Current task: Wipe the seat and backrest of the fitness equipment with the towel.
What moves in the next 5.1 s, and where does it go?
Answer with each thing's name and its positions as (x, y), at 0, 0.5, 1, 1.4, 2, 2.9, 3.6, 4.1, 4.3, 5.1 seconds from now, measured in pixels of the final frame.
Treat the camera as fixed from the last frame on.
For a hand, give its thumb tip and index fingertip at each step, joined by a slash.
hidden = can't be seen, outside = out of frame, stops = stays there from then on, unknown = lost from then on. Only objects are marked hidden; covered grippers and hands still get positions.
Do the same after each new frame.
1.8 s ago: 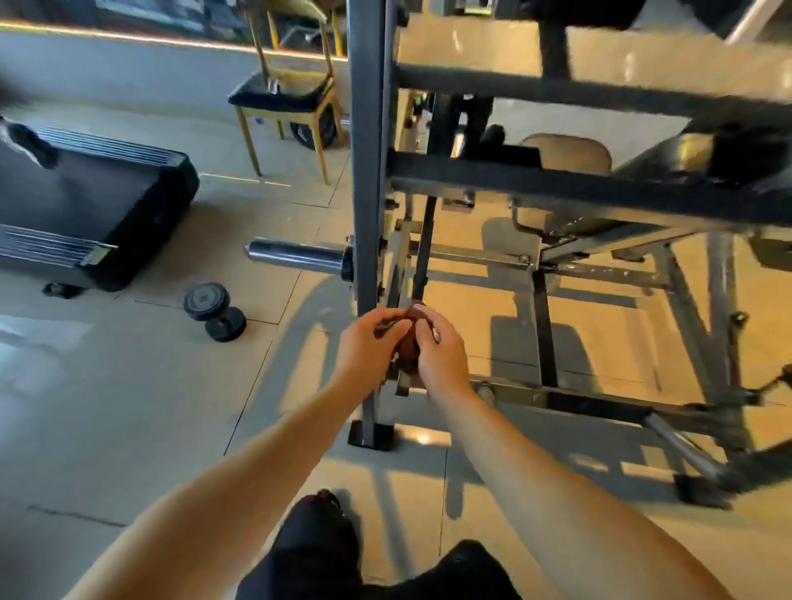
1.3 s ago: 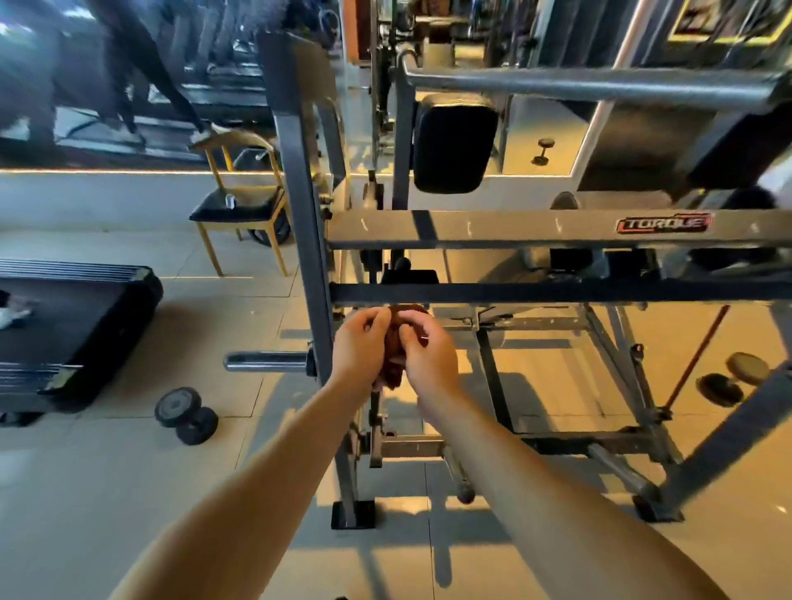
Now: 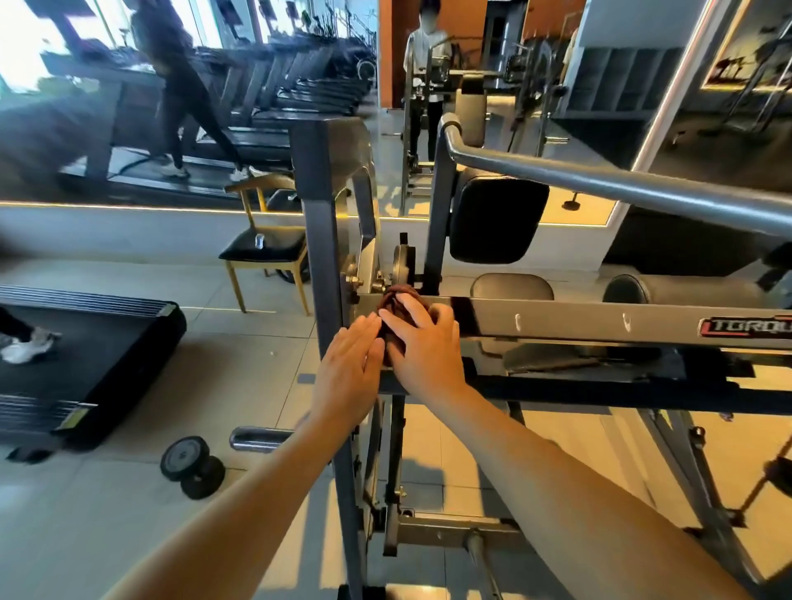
dark red towel: (400, 312) (397, 312) (405, 334) (393, 309) (405, 325) (457, 330) (490, 345) (501, 337) (532, 323) (450, 304)
left hand: (377, 337)/(380, 314) (374, 335)/(379, 314) (373, 339)/(377, 317) (371, 338)/(385, 319) (372, 348)/(371, 320) (399, 338)/(398, 309) (472, 337)/(475, 320) (474, 339)/(478, 319) (475, 340)/(478, 317) (429, 336)/(429, 311)
right hand: (389, 338)/(383, 311) (393, 346)/(388, 311) (409, 343)/(404, 317) (395, 345)/(379, 309) (414, 320)/(400, 297) (465, 324)/(460, 298) (489, 345)/(487, 316) (508, 328)/(510, 299) (527, 322)/(547, 296) (437, 329)/(433, 297)

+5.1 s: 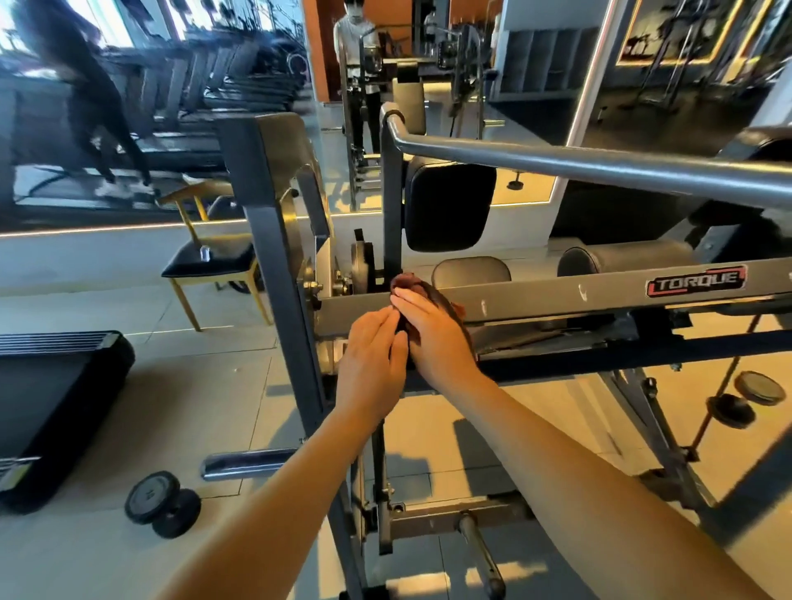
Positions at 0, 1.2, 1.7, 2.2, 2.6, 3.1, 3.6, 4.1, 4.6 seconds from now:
dark red towel: (415, 297) (481, 311) (483, 325) (559, 318) (576, 321) (588, 321) (615, 314) (603, 297) (573, 304)
left hand: (398, 333)/(394, 307) (466, 334)/(459, 309) (472, 334)/(462, 311) (558, 318)/(549, 292) (562, 316)/(550, 294) (561, 322)/(548, 295) (565, 324)/(549, 297) stops
right hand: (405, 324)/(396, 293) (475, 331)/(474, 298) (483, 328)/(476, 298) (561, 325)/(555, 292) (581, 316)/(573, 285) (598, 317)/(589, 287) (624, 315)/(617, 286) (594, 305)/(593, 276) (569, 326)/(561, 300)

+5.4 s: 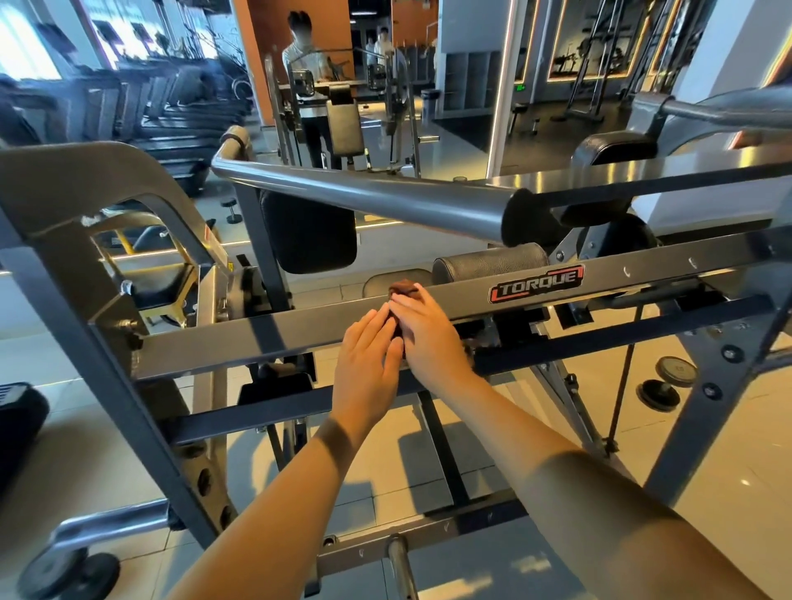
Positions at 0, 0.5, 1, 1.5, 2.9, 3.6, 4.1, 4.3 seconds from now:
dark red towel: (403, 299) (428, 341) (543, 348) (621, 268) (620, 268) (634, 272) (638, 272) (613, 278)
left hand: (396, 336)/(393, 310) (408, 328)/(410, 315) (549, 321)/(534, 294) (625, 286)/(620, 250) (611, 311)/(623, 268) (635, 312)/(641, 268) (641, 318)/(645, 274) (611, 319)/(618, 275)
right hand: (400, 322)/(392, 298) (431, 330)/(418, 306) (567, 317)/(554, 297) (667, 293)/(652, 269) (669, 285)/(652, 264) stops

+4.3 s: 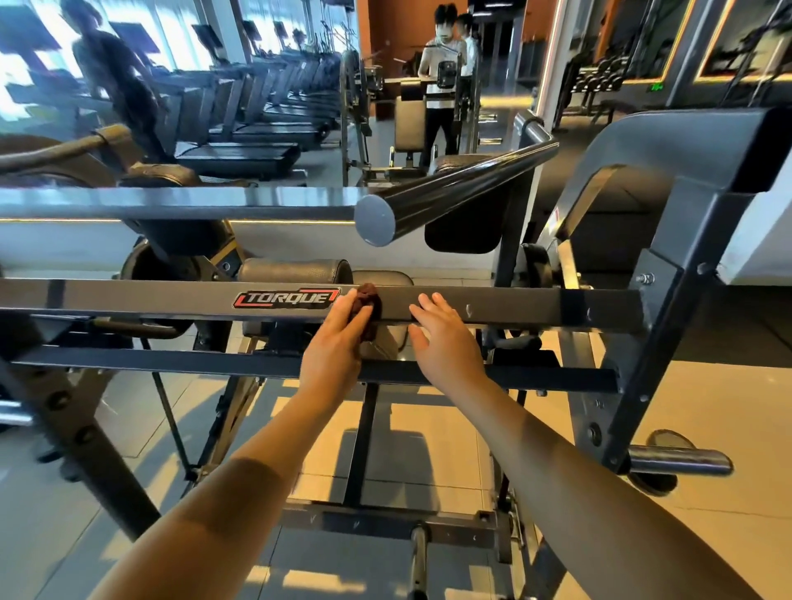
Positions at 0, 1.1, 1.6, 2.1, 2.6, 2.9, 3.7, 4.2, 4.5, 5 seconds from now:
dark red towel: (366, 308) (427, 337) (454, 313) (455, 345) (471, 345) (441, 345) (461, 352) (521, 337) (548, 315) (566, 348)
left hand: (354, 350)/(368, 305) (419, 310)/(426, 287) (440, 323)/(442, 299) (437, 329)/(439, 305) (426, 341)/(427, 317) (425, 337)/(427, 316) (440, 341)/(439, 316) (498, 337)/(494, 307) (540, 333)/(540, 306) (550, 333)/(546, 313)
right hand: (415, 322)/(413, 300) (426, 317)/(431, 285) (446, 316)/(445, 299) (463, 326)/(455, 308) (481, 338)/(474, 313) (449, 335)/(443, 310) (469, 336)/(460, 315) (536, 329)/(532, 300) (546, 334)/(549, 303) (581, 339)/(573, 312)

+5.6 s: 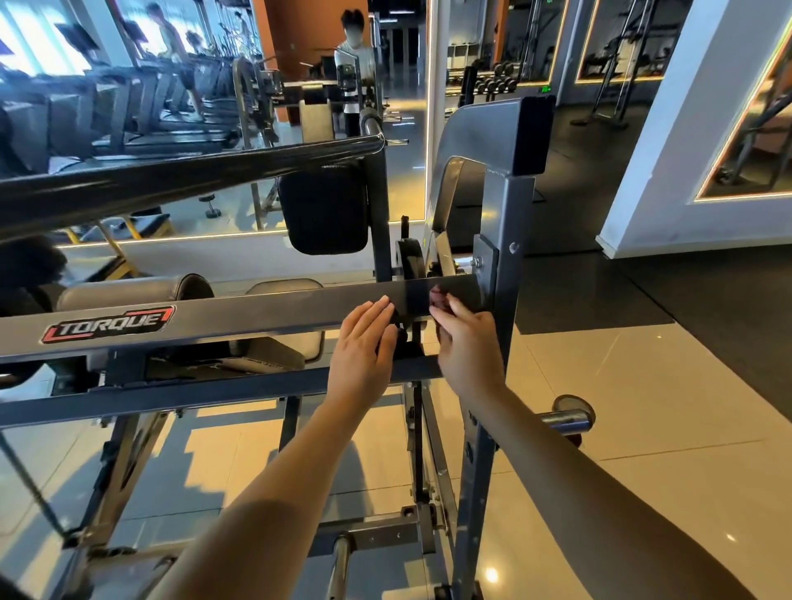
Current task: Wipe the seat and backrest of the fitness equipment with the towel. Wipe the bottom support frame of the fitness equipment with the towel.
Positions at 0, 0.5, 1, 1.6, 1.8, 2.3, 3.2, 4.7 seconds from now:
dark red towel: (439, 307) (408, 318) (415, 340) (386, 294) (313, 292) (217, 305) outside outside
left hand: (389, 327)/(388, 303) (390, 328)/(388, 305) (387, 329)/(387, 306) (333, 337)/(334, 312) (251, 340)/(249, 314) (162, 351)/(171, 323) outside outside
right hand: (444, 333)/(436, 304) (412, 339)/(403, 311) (431, 315)/(422, 296) (388, 322)/(385, 289) (313, 317)/(305, 291) (216, 330)/(210, 304) outside/(32, 579) outside/(62, 598)

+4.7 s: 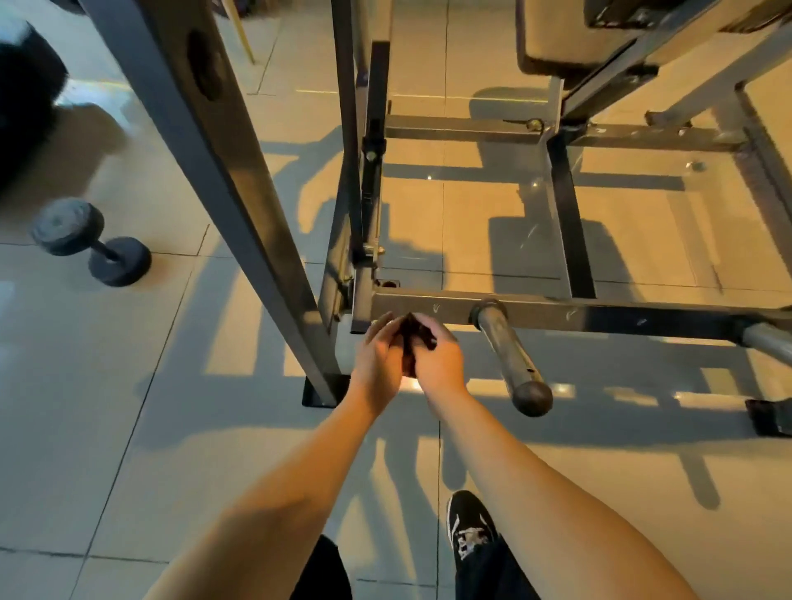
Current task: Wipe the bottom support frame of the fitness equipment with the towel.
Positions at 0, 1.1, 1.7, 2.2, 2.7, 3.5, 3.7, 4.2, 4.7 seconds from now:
dark red towel: (412, 343) (406, 325) (428, 325) (407, 322) (393, 321) (420, 333) (421, 329) (411, 327) (431, 325)
left hand: (398, 336)/(399, 322) (391, 343)/(392, 323) (381, 334)/(386, 316) (381, 334)/(383, 316) (377, 331)/(382, 313) (392, 328)/(394, 309) (400, 331)/(404, 311) stops
right hand: (414, 340)/(408, 316) (406, 324)/(406, 310) (435, 324)/(436, 306) (409, 324)/(406, 307) (388, 331)/(388, 310) (429, 331)/(431, 312) (420, 330)/(434, 305) (420, 324)/(420, 305) (443, 321)/(435, 304)

